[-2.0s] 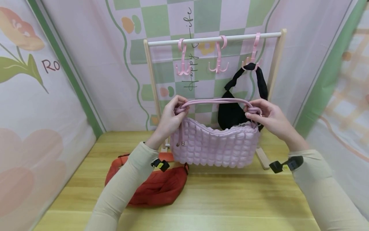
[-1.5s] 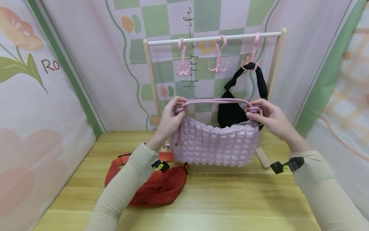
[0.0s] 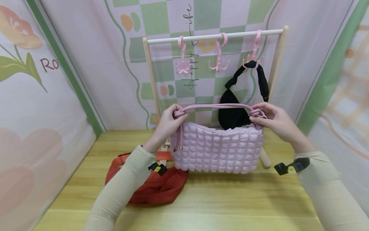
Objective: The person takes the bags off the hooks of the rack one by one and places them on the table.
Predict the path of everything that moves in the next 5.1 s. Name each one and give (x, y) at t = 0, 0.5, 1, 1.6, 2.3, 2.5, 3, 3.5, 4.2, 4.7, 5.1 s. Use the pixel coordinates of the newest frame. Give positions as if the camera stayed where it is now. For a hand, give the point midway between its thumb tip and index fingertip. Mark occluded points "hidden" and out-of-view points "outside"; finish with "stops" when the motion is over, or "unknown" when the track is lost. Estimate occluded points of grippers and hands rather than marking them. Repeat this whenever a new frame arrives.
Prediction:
pink quilted handbag: (217, 149) (219, 149) (219, 150) (222, 153) (226, 153) (227, 156) (229, 164) (229, 169) (228, 174) (226, 176) (225, 177)
left hand: (194, 114) (195, 118) (195, 119) (196, 121) (199, 119) (200, 120) (200, 126) (200, 131) (199, 138) stops
right hand: (259, 116) (261, 116) (261, 118) (263, 120) (268, 117) (269, 118) (267, 124) (267, 129) (265, 135) (263, 137) (262, 137)

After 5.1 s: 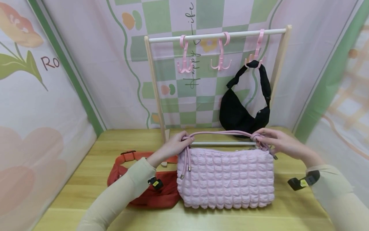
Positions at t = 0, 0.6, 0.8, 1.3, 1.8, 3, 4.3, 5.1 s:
left hand: (200, 141) (200, 142) (199, 142) (199, 144) (199, 146) (199, 148) (201, 150) (201, 152)
right hand: (264, 138) (261, 139) (259, 139) (257, 141) (255, 143) (253, 150) (253, 155) (256, 156)

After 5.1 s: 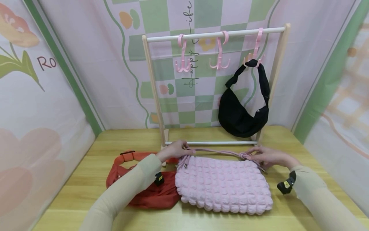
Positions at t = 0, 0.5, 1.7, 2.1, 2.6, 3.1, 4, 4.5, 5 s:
left hand: (200, 152) (200, 152) (198, 151) (197, 149) (199, 140) (202, 126) (212, 108) (213, 103) (215, 97)
right hand: (255, 156) (254, 156) (259, 153) (261, 147) (264, 139) (268, 129) (273, 108) (277, 96) (281, 88)

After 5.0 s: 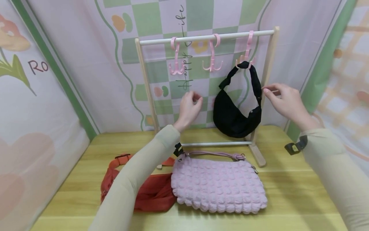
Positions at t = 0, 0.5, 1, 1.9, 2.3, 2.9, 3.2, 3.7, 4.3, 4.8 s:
left hand: (209, 98) (212, 93) (213, 91) (219, 90) (222, 89) (224, 89) (227, 89) (229, 87) stops
right hand: (272, 88) (270, 78) (269, 68) (269, 55) (269, 45) (263, 39) stops

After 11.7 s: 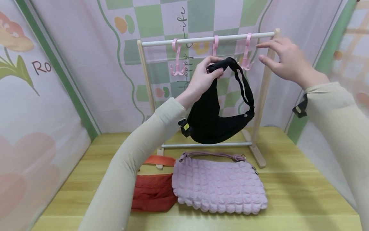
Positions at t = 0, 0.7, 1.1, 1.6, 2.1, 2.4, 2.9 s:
black crescent shoulder bag: (212, 125) (212, 128) (212, 130) (211, 131) (212, 133) (213, 134) (215, 136)
left hand: (230, 65) (228, 69) (227, 71) (224, 72) (225, 74) (224, 76) (221, 79)
right hand: (267, 51) (263, 68) (261, 75) (258, 88) (253, 96) (249, 102) (251, 100)

